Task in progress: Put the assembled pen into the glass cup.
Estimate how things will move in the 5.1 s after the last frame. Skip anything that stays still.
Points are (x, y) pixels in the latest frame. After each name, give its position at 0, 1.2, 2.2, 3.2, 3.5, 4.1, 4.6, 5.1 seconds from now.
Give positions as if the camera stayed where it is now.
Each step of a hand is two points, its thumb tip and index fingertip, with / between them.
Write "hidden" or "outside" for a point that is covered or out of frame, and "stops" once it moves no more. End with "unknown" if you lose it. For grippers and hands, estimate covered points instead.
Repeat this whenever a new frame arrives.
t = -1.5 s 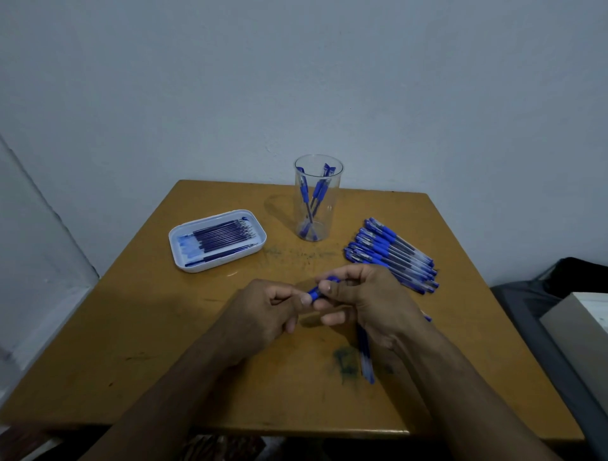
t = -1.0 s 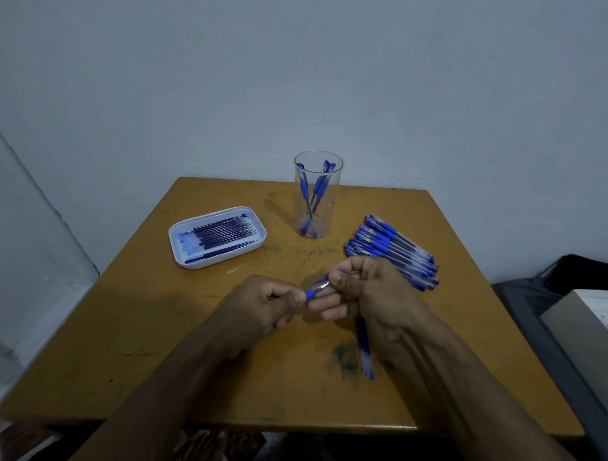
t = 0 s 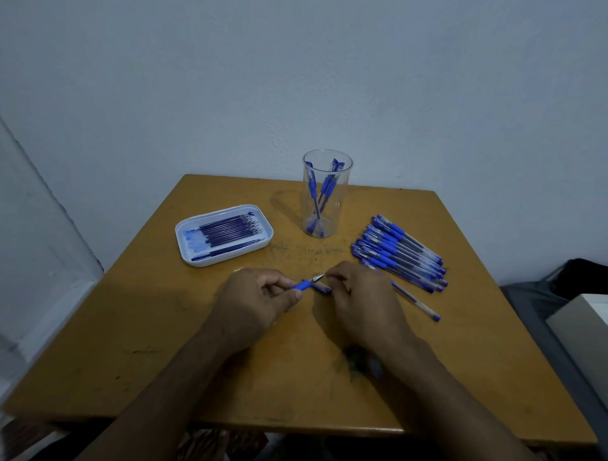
clear pen with blue grip: (298, 287) (309, 295) (309, 289) (298, 274) (300, 274) (308, 282) stops
silver cone pen tip: (317, 278) (325, 289) (330, 277) hidden hidden (312, 309) stops
thin pen refill with little ink: hidden hidden hidden (317, 258) (317, 257) (336, 259) (380, 313) (380, 338)
left hand: (300, 292)/(301, 287) (306, 295)/(307, 298) (308, 293)/(311, 288) (297, 277)/(298, 275) (297, 277)/(299, 275) (304, 285)/(306, 287) (300, 282)/(299, 286) (304, 284)/(303, 290)
right hand: (331, 272)/(325, 276) (326, 284)/(323, 282) (330, 276)/(327, 274) (306, 304)/(307, 297) (306, 302)/(308, 291) (341, 255)/(336, 251) (380, 290)/(376, 298) (377, 312)/(377, 315)

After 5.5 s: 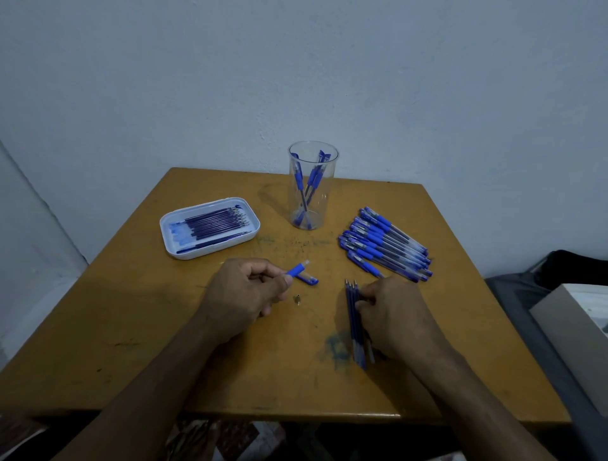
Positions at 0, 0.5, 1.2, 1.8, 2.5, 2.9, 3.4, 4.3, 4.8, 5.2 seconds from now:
clear pen with blue grip: (293, 273) (244, 239) (139, 214) (154, 215) (273, 250) (297, 266) (299, 271) (275, 248) (295, 268) (301, 276)
silver cone pen tip: (297, 300) (297, 300) (297, 300) (297, 300) (297, 300) (297, 300) (297, 300) (297, 300) (315, 278) (331, 257)
thin blue ink refill: hidden hidden hidden hidden (330, 245) (378, 231) (365, 233) (283, 230) (311, 257) (320, 264)
left hand: (289, 275)/(288, 281) (241, 241)/(243, 248) (134, 218)/(143, 220) (149, 220)/(156, 222) (269, 254)/(273, 252) (292, 273)/(297, 266) (294, 278)/(301, 268) (272, 254)/(281, 254) (288, 272)/(295, 267) (294, 281)/(302, 272)
right hand: (360, 297)/(359, 301) (315, 272)/(316, 261) (214, 238)/(210, 231) (208, 231)/(203, 225) (322, 254)/(313, 251) (369, 231)/(358, 238) (357, 235)/(347, 240) (308, 285)/(297, 273) (318, 267)/(309, 265) (338, 254)/(329, 253)

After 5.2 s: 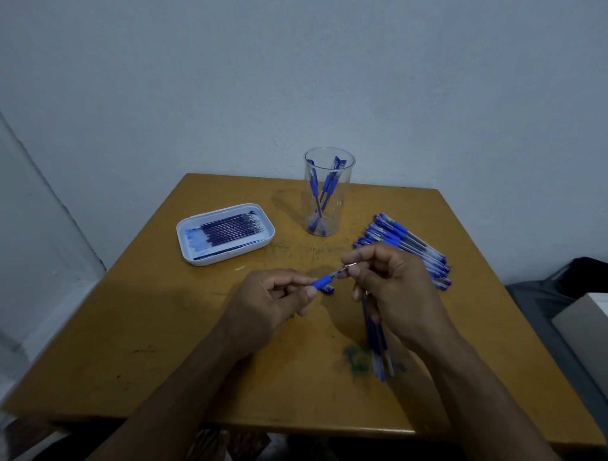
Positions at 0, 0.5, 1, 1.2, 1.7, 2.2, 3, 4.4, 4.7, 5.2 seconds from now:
clear pen with blue grip: (318, 284) (316, 286) (316, 284) (316, 283) (320, 284) (289, 256) (311, 272) (322, 268) (354, 170) (332, 170)
blue and clear pen cap: (327, 289) (327, 289) (327, 289) (327, 289) (327, 289) (315, 284) (353, 249) (354, 243) (392, 132) (343, 131)
silver cone pen tip: (350, 266) (339, 275) (339, 273) (337, 273) (339, 275) (305, 238) (332, 257) hidden hidden hidden
left hand: (312, 289)/(319, 281) (312, 293)/(319, 279) (312, 292)/(320, 276) (313, 291)/(319, 276) (316, 293)/(323, 274) (289, 262)/(290, 250) (312, 281)/(314, 265) (304, 272)/(310, 252) (314, 273)/(311, 244) (310, 271)/(309, 247)
right hand: (356, 263)/(347, 261) (342, 262)/(343, 291) (342, 268)/(337, 270) (345, 259)/(340, 274) (343, 266)/(339, 271) (317, 276)/(327, 269) (358, 242)/(366, 230) (343, 247)/(357, 227) (378, 144)/(394, 115) (342, 144)/(342, 125)

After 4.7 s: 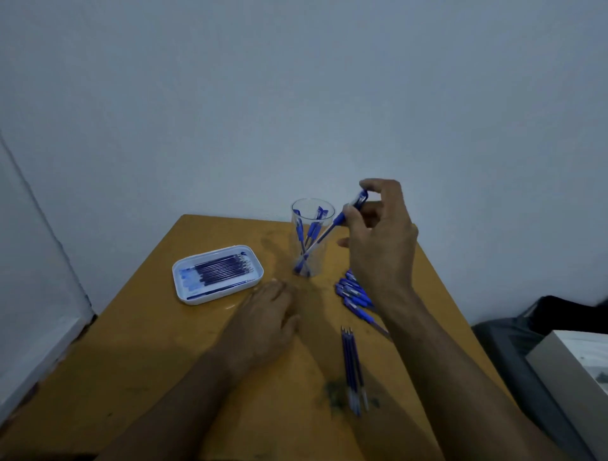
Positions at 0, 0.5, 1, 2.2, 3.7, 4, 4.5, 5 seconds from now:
clear pen with blue grip: (330, 229) (314, 221) (306, 241) (308, 240) hidden hidden hidden hidden
blue and clear pen cap: (358, 202) (324, 191) (315, 216) hidden hidden hidden hidden hidden
clear pen with blue grip: (375, 325) (375, 325) (375, 325) (325, 360) (273, 307) (275, 309) (291, 332) (293, 333)
blue and clear pen cap: (351, 305) (351, 305) (351, 305) (328, 308) (321, 317) (304, 329) stops
silver cone pen tip: hidden hidden hidden hidden (283, 294) (285, 298) (310, 324) (312, 324)
left hand: (299, 312)/(297, 285) (295, 310)/(295, 287) (296, 309)/(294, 284) (291, 316)/(297, 310) (271, 305)/(284, 310) (272, 309)/(284, 313) (297, 339)/(299, 324) (297, 336)/(301, 327)
right hand: (350, 206)/(361, 185) (324, 198)/(323, 184) (323, 201)/(319, 200) (319, 327)/(325, 325) (322, 309)/(315, 298) (306, 335)/(299, 318) (313, 299)/(312, 334) (304, 330)/(302, 308)

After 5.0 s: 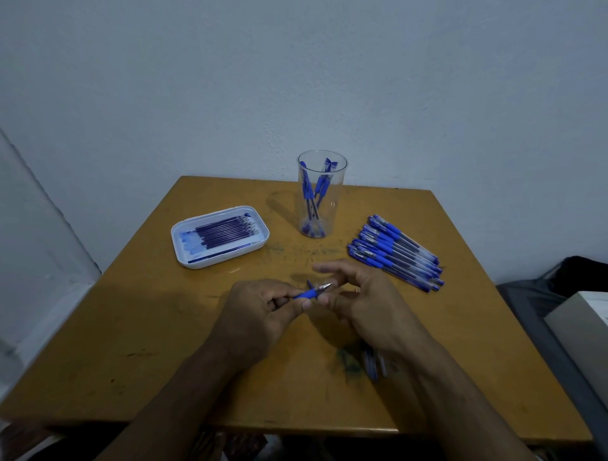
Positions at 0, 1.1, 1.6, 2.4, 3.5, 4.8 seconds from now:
clear pen with blue grip: (303, 297) (302, 293) (287, 274) (300, 281) (289, 282) (242, 251)
silver cone pen tip: (324, 287) (323, 283) (320, 294) (316, 311) stops
thin pen refill with little ink: hidden hidden (301, 257) (318, 266) (387, 332) hidden
left hand: (307, 300)/(311, 290) (307, 299)/(311, 291) (287, 279)/(292, 274) (297, 288)/(306, 274) (286, 284)/(290, 280) (240, 254)/(244, 253)
right hand: (315, 294)/(312, 270) (322, 283)/(318, 273) (317, 294)/(314, 290) (323, 276)/(315, 274) (379, 309)/(379, 315) (310, 279)/(326, 270)

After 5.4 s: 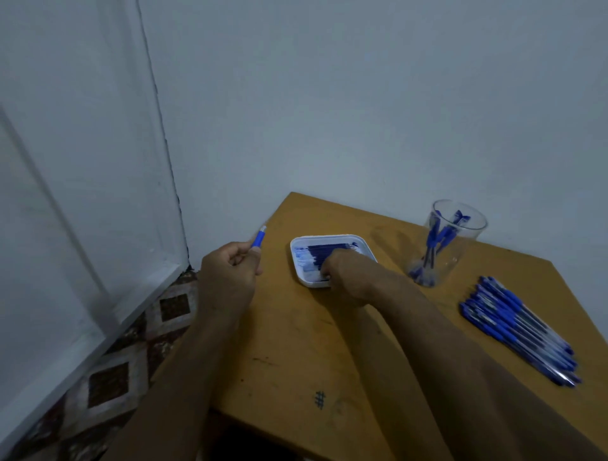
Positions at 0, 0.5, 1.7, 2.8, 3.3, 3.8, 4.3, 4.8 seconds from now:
clear pen with blue grip: (257, 243) (267, 244) (431, 329) (422, 322) (427, 336) (438, 347) (438, 350) (441, 352)
silver cone pen tip: (444, 373) (444, 373) (444, 373) (444, 373) (468, 357) (496, 340) (480, 351) (481, 355)
thin blue ink refill: (324, 277) (327, 278) (521, 317) (444, 309) (449, 326) (465, 339) hidden hidden
left hand: (252, 244)/(257, 247) (262, 246)/(267, 249) (427, 335)/(437, 324) (419, 329)/(427, 320) (421, 339)/(431, 334) (431, 351)/(443, 343) (433, 355)/(443, 344) (436, 357)/(450, 345)
right hand: (334, 288)/(328, 269) (333, 275)/(328, 265) (500, 316)/(482, 317) (466, 330)/(457, 321) (461, 342)/(452, 337) (492, 338)/(485, 332) (484, 334)/(473, 354) (479, 336)/(473, 356)

